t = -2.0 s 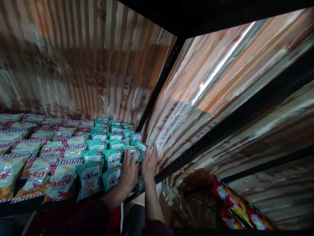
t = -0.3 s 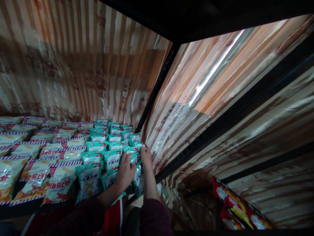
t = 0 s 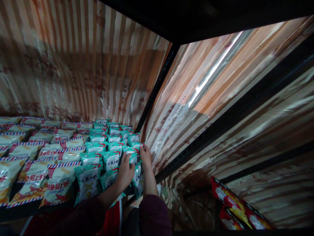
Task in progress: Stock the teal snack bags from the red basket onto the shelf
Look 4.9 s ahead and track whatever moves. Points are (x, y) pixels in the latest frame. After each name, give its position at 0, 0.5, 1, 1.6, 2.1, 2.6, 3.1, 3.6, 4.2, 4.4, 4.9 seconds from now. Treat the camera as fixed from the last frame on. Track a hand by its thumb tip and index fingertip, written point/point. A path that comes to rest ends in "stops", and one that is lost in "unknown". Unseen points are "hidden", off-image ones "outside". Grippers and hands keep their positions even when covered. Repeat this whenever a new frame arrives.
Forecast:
teal snack bag: (109, 180) (109, 180) (109, 180) (112, 184) (114, 179) (114, 178) (114, 178) (114, 177) (114, 176) (113, 179) (113, 180)
teal snack bag: (137, 178) (137, 178) (137, 178) (134, 174) (143, 171) (140, 170) (137, 173) (136, 173) (137, 178) stops
left hand: (131, 163)/(132, 154) (131, 164)/(133, 155) (131, 165)/(131, 152) (117, 216)/(122, 202) (113, 205)/(119, 200) (111, 203)/(118, 197) (110, 205)/(118, 197) (109, 205)/(118, 197) (107, 206)/(120, 197) (102, 210)/(115, 199) (87, 208)/(95, 193)
right hand: (142, 146)/(142, 145) (140, 145)/(139, 146) (145, 148)/(148, 144) (135, 182)/(140, 168) (139, 171)/(150, 165) (136, 173)/(148, 168) (131, 180)/(142, 170) (133, 183)/(137, 173) (117, 186)/(121, 174) (115, 184)/(124, 171) (115, 180)/(125, 169)

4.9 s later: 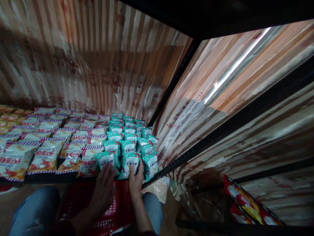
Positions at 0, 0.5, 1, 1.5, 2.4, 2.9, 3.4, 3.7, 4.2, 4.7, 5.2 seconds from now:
teal snack bag: (106, 162) (104, 166) (112, 163) (115, 162) (114, 162) (115, 161) stops
teal snack bag: (130, 165) (129, 159) (130, 162) (132, 163) (132, 161) (132, 162) (132, 161) (131, 161) (133, 160) (133, 159) (133, 157)
left hand: (112, 183)/(118, 172) (107, 179)/(108, 169) (111, 173)/(116, 164) (112, 173)/(116, 164) (113, 171)/(117, 163) (115, 172)/(117, 163) (114, 174)/(116, 165) stops
right hand: (133, 165)/(140, 158) (131, 160)/(137, 153) (129, 162)/(137, 156) (131, 163)/(138, 156) (131, 165)/(138, 157) (131, 167)/(140, 160) (131, 167)/(139, 161) (132, 169)/(138, 163) (131, 168)/(131, 162) (129, 166)/(130, 159) (122, 163)/(127, 152)

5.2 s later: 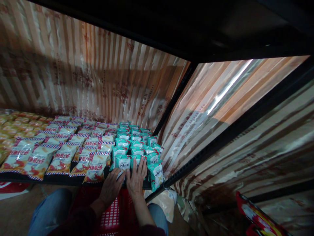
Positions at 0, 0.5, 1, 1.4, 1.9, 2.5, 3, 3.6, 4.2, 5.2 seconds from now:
white shrimp snack bag with striped edges: (97, 168) (97, 168) (96, 167) (104, 164) stops
left hand: (121, 180)/(125, 172) (119, 184)/(124, 174) (98, 180)/(99, 169) (101, 175)/(101, 165) (102, 175)/(105, 165) (103, 177)/(106, 168) (118, 191)/(128, 182) (114, 191)/(125, 181) stops

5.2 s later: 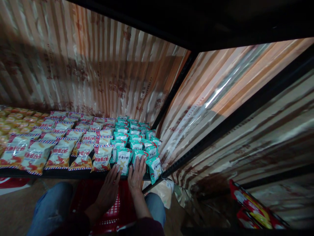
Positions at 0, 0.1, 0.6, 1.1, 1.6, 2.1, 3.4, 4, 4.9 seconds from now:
right hand: (132, 167)/(138, 157) (132, 169)/(137, 159) (134, 176)/(133, 165) (135, 178)/(140, 167) (135, 179)/(140, 168) (139, 178)/(140, 169) (147, 164)/(145, 160) (146, 163)/(144, 160) (138, 175)/(141, 163)

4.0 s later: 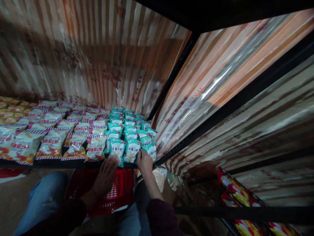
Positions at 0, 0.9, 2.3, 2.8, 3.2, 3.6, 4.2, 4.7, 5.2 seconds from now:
left hand: (111, 173)/(119, 162) (112, 174)/(119, 162) (110, 173)/(114, 160) (111, 173)/(116, 161) (112, 174)/(116, 161) (111, 174)/(118, 162) (110, 196)/(119, 186) (105, 164)/(110, 153) (108, 159)/(109, 147)
right hand: (140, 152)/(139, 150) (132, 163)/(135, 153) (130, 162)/(129, 152) (130, 163)/(129, 152) (131, 163)/(129, 152) (131, 163)/(130, 153) (120, 184)/(119, 173) (123, 164)/(125, 154) (124, 153)/(129, 143)

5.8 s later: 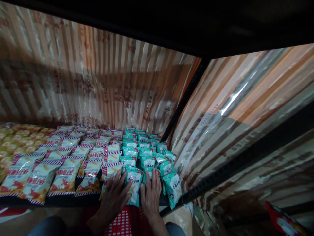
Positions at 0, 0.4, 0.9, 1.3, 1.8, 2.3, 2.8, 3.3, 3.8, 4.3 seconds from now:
teal snack bag: (133, 186) (134, 184) (132, 183) (129, 179) stops
left hand: (130, 194)/(133, 182) (135, 200)/(138, 186) (133, 197)/(137, 191) (132, 194)/(136, 185) (133, 197)/(138, 186) stops

